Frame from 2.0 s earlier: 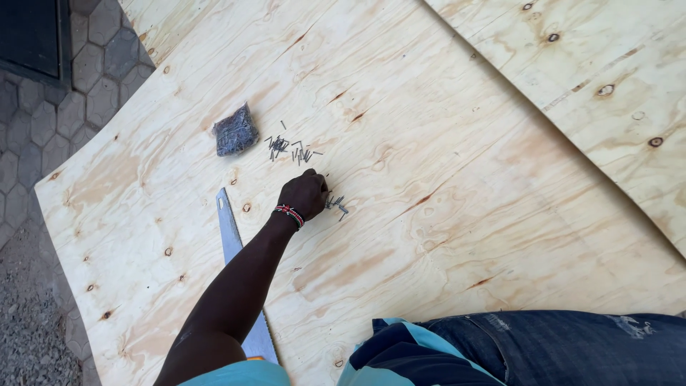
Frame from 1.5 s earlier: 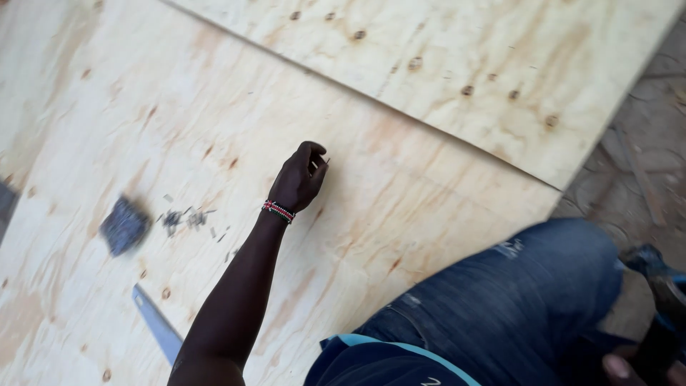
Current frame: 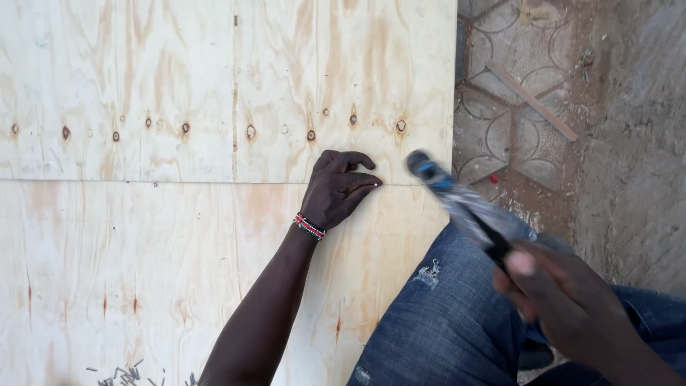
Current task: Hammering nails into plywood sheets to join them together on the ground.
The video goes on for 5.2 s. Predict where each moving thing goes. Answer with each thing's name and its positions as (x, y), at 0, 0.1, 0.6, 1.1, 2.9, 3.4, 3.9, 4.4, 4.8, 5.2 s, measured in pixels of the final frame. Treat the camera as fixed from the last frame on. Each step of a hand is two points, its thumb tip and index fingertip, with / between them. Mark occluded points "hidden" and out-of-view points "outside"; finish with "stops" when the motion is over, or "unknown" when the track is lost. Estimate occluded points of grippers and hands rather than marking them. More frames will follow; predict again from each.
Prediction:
claw hammer with black and blue handle: (472, 214) (429, 201) (425, 181) (477, 192) hidden hidden (553, 127) (445, 179) (286, 195) (273, 200)
small steel nail: hidden hidden hidden hidden hidden hidden (224, 270) (259, 179) (250, 183) (251, 183)
left hand: (375, 189)/(378, 184) (373, 188)/(375, 182) (366, 187)/(370, 184) (357, 191)/(368, 172) (215, 371)/(212, 361) (220, 355)/(215, 358) (220, 281)/(218, 267) (253, 188)/(253, 186) (242, 188)/(242, 184) (242, 189)/(239, 185)
right hand: (515, 256)/(501, 293) (474, 221)/(488, 263) (460, 191)/(480, 227) (486, 209)/(491, 220) unknown

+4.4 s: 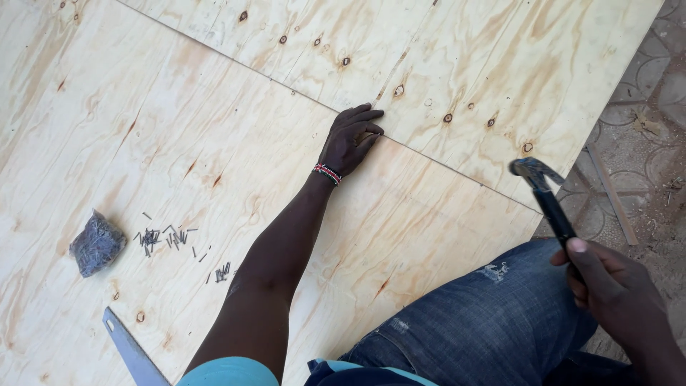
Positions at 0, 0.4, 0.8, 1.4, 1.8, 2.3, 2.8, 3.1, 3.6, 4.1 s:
claw hammer with black and blue handle: (552, 212) (425, 152) (407, 152) (403, 158) (410, 157) (408, 168) (502, 191) (508, 192) (519, 200) (516, 193)
left hand: (380, 138)/(381, 136) (374, 132)/(377, 129) (374, 133)/(373, 129) (363, 134)/(362, 95) (353, 139)/(362, 100) (354, 139)/(366, 103) (299, 243)/(295, 229) (240, 273)/(238, 265) (251, 266)/(246, 265) (264, 237)/(259, 238)
right hand: (578, 241)/(555, 269) (446, 181)/(432, 203) (421, 182)/(406, 205) (417, 187)/(414, 207) (422, 182)/(419, 210) (422, 192)/(420, 219) (497, 193)/(486, 212) (504, 195)/(492, 213) (508, 214)/(495, 230) (502, 212)/(489, 226)

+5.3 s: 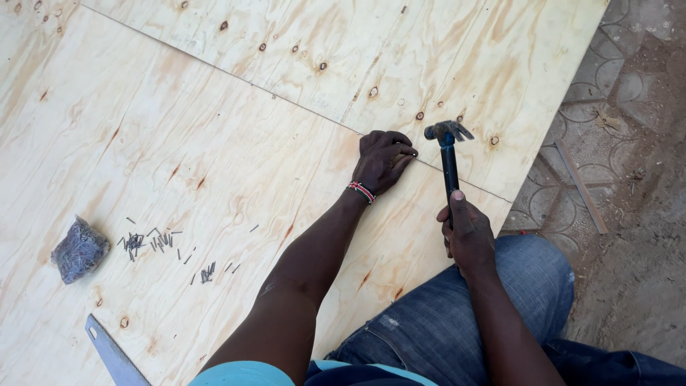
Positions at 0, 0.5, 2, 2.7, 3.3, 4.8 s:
claw hammer with black and blue handle: (450, 169) (434, 181) (466, 174) (481, 177) (472, 184) (324, 134)
small steel nail: (415, 158) (410, 158) (421, 176) stops
small steel nail: hidden hidden hidden hidden (268, 206) (301, 126)
left hand: (414, 157)/(414, 152) (410, 158)/(410, 156) (409, 166)/(420, 139) (251, 283)/(244, 281) (277, 200)/(272, 196) (301, 128)/(301, 124)
right hand: (461, 193)/(439, 220) (446, 203)/(441, 233) (482, 200)/(473, 226) (495, 196)/(485, 221) (485, 209)/(474, 235) (332, 158)/(332, 178)

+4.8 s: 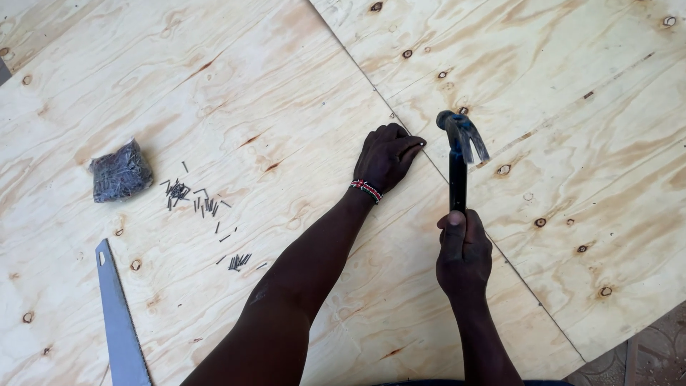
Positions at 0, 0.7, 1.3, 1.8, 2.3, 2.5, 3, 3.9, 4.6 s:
claw hammer with black and blue handle: (459, 180) (478, 175) (452, 178) (460, 217) (466, 220) (463, 205) (461, 185) (401, 113) (484, 251)
left hand: (420, 146)/(421, 141) (404, 159)/(419, 121) (398, 150)/(412, 116) (395, 155)/(408, 116) (401, 157)/(418, 120) (399, 152)/(420, 120) (393, 147)/(399, 109) (397, 145)/(394, 136) (394, 151)/(398, 132)
right hand: (456, 212)/(439, 227) (475, 213)/(449, 225) (457, 212)/(444, 229) (459, 253)/(461, 266) (477, 247)/(486, 264) (473, 235)/(458, 251) (455, 219)/(444, 234) (408, 138)/(418, 169) (478, 278)/(476, 301)

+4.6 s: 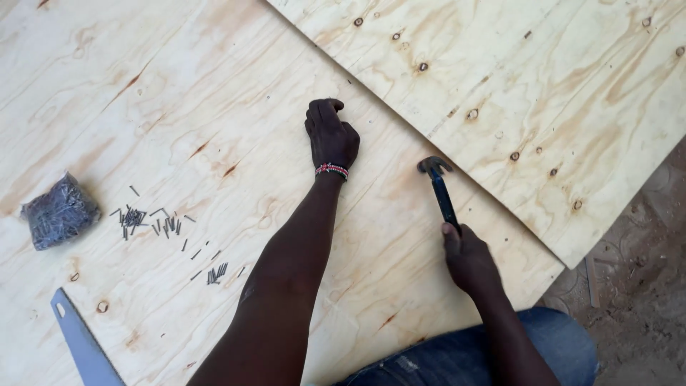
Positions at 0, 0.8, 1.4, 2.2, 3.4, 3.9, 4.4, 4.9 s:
claw hammer with black and blue handle: (444, 199) (496, 217) (542, 238) (599, 320) (602, 268) (632, 255) (508, 156) (488, 155)
smaller knotty plywood sheet: (514, 70) (514, 70) (514, 70) (514, 70) outside (484, 11) (479, 16) outside
left hand: (341, 127)/(341, 107) (333, 104)/(333, 84) (333, 98)/(339, 76) (356, 105)/(351, 85) (464, 113)/(429, 131) (414, 109)/(405, 129) (403, 145)/(403, 168) (399, 141)/(400, 161)
right hand: (445, 224)/(448, 247) (508, 241)/(498, 267) (562, 256)/(550, 284) (627, 344)/(603, 365) (616, 301)/(592, 304) (629, 301)/(632, 289) (508, 219)/(518, 187) (496, 211)/(509, 184)

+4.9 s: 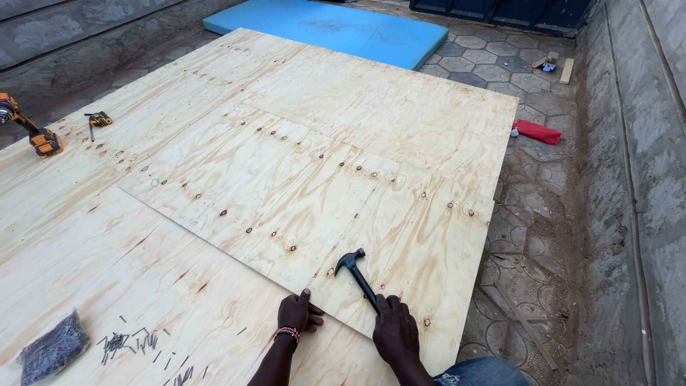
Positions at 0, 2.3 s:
right hand: (381, 316)/(381, 296) (353, 333)/(380, 298)

